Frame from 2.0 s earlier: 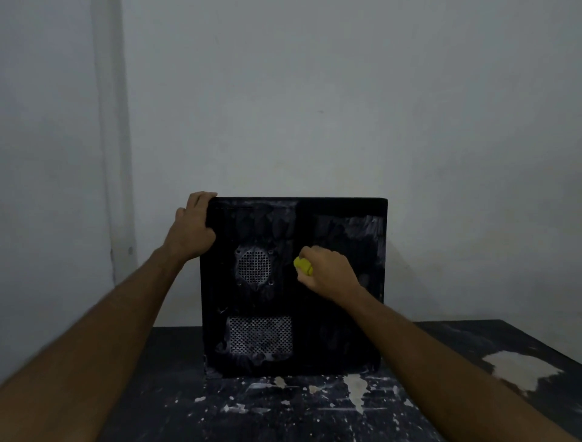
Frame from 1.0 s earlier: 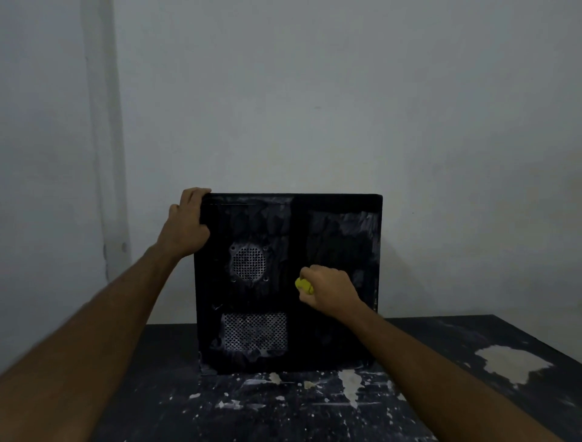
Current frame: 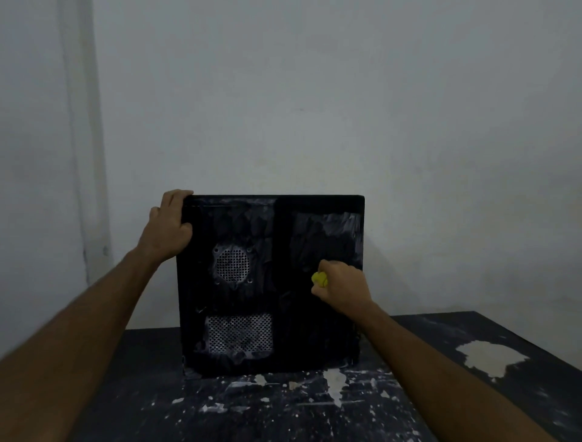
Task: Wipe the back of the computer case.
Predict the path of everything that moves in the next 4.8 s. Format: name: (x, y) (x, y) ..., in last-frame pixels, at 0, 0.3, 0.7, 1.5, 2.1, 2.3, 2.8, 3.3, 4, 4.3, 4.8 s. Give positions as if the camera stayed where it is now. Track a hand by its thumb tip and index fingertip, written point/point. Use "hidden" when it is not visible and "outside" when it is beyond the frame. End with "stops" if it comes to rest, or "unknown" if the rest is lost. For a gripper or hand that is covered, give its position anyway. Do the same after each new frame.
yellow cleaning cloth: (320, 279) (330, 279) (347, 276) (360, 271) (360, 277) (359, 275) (361, 267) (355, 249) (365, 245) (357, 235) (359, 231)
right hand: (314, 284)/(322, 277) (325, 285)/(332, 276) (341, 281)/(350, 273) (351, 277)/(362, 265) (355, 281)/(362, 270) (354, 279)/(362, 268) (355, 273)/(361, 259) (348, 255)/(358, 245) (357, 252)/(367, 242) (352, 242)/(361, 229) (354, 235)/(362, 228)

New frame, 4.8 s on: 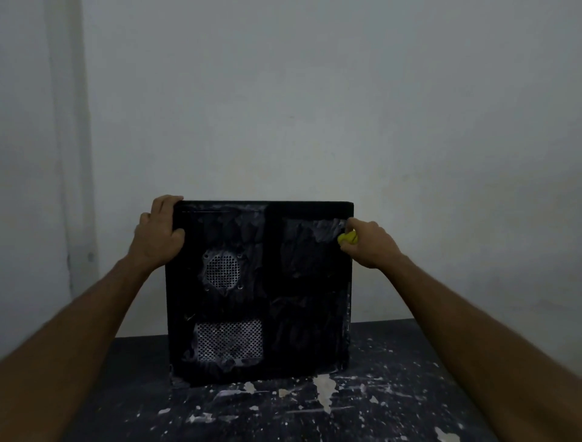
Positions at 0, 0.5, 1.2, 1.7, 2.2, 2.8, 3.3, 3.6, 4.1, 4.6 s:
yellow cleaning cloth: (348, 237) (353, 226) (352, 217) (341, 216) (345, 217) (337, 249) (335, 270) (340, 272) (346, 271) (354, 256)
right hand: (344, 241)/(352, 234) (346, 233)/(356, 224) (345, 223)/(354, 215) (334, 225)/(344, 215) (340, 227)/(348, 216) (334, 255)/(341, 247) (332, 275)/(339, 266) (335, 279)/(344, 271) (340, 280)/(350, 271) (348, 265)/(358, 255)

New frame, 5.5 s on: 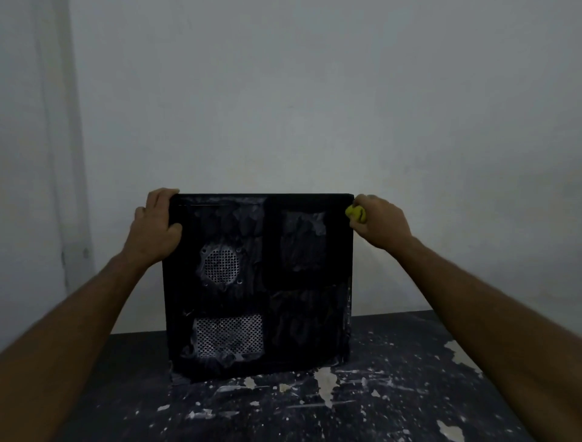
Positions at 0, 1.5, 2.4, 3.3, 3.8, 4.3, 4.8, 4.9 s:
yellow cleaning cloth: (356, 213) (326, 239) (333, 213) (329, 259) (328, 264) (319, 261) (318, 247) (322, 229)
right hand: (352, 223)/(358, 213) (324, 246)/(332, 239) (327, 223)/(335, 215) (326, 266)/(331, 259) (325, 273)/(332, 265) (316, 271)/(324, 263) (314, 256)/(322, 249) (316, 238)/(326, 235)

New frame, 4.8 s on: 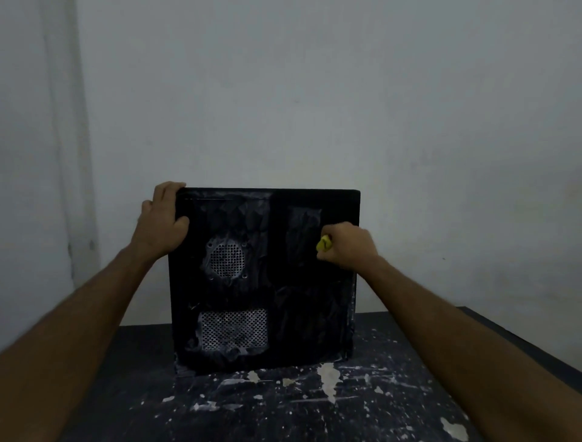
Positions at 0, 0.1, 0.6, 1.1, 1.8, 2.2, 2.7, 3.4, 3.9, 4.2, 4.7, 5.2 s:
yellow cleaning cloth: (324, 243) (328, 225) (328, 207) (318, 209) (306, 204) (308, 219) (316, 239) (314, 268) (304, 269) (302, 263) stops
right hand: (319, 252)/(328, 245) (321, 234)/(331, 231) (322, 219)/(330, 211) (313, 219)/(321, 210) (301, 213)/(311, 208) (304, 225)/(309, 217) (313, 248)/(317, 239) (312, 271)/(314, 262) (304, 275)/(306, 263) (300, 270)/(303, 259) (295, 270)/(296, 258) (298, 267)/(297, 253)

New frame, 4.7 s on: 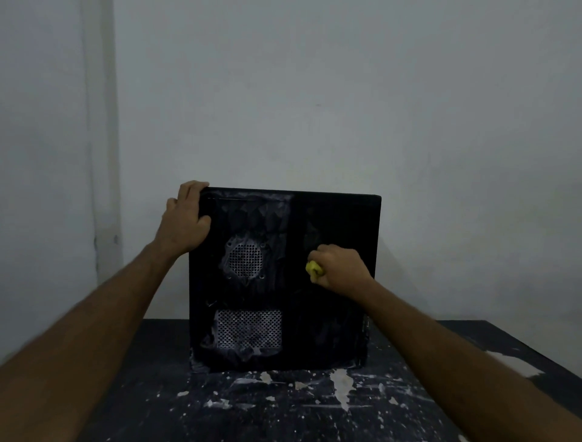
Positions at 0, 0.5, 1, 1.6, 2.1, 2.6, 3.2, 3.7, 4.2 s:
yellow cleaning cloth: (314, 269) (315, 266) (313, 246) (320, 215) (305, 228) (318, 225) (312, 235) (340, 236) (298, 248)
left hand: (205, 220)/(206, 189) (205, 220)/(207, 190) (206, 219)/(206, 189) (206, 218)/(207, 188) (207, 215)/(206, 187) (207, 216)/(207, 189) (207, 217)/(206, 188) (212, 217)/(205, 188) (297, 243)/(295, 234)
right hand: (312, 273)/(313, 262) (315, 270)/(315, 257) (308, 254)/(316, 247) (314, 215)/(325, 211) (298, 233)/(306, 224) (312, 225)/(322, 219) (307, 234)/(318, 229) (341, 210)/(340, 225) (303, 210)/(292, 233)

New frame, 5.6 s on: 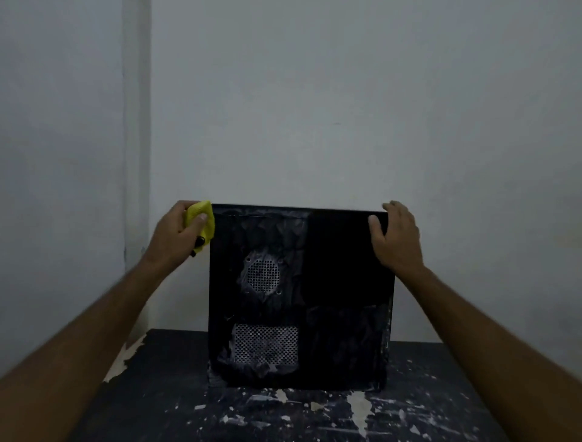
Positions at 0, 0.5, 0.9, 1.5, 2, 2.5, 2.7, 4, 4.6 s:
yellow cleaning cloth: (200, 223) (210, 216) (206, 215) (211, 241) (210, 254) (217, 285) (216, 277) (243, 304) (260, 301)
left hand: (203, 214)/(202, 208) (218, 209)/(217, 200) (212, 211)/(199, 212) (217, 240)/(205, 242) (217, 257)/(208, 257) (218, 291)/(221, 279) (215, 285)/(219, 272) (247, 311)/(244, 299) (266, 306)/(262, 299)
right hand: (373, 218)/(384, 210) (374, 225)/(390, 210) (372, 228)/(389, 211) (370, 230)/(389, 210) (366, 236)/(390, 210) (363, 240)/(389, 211) stops

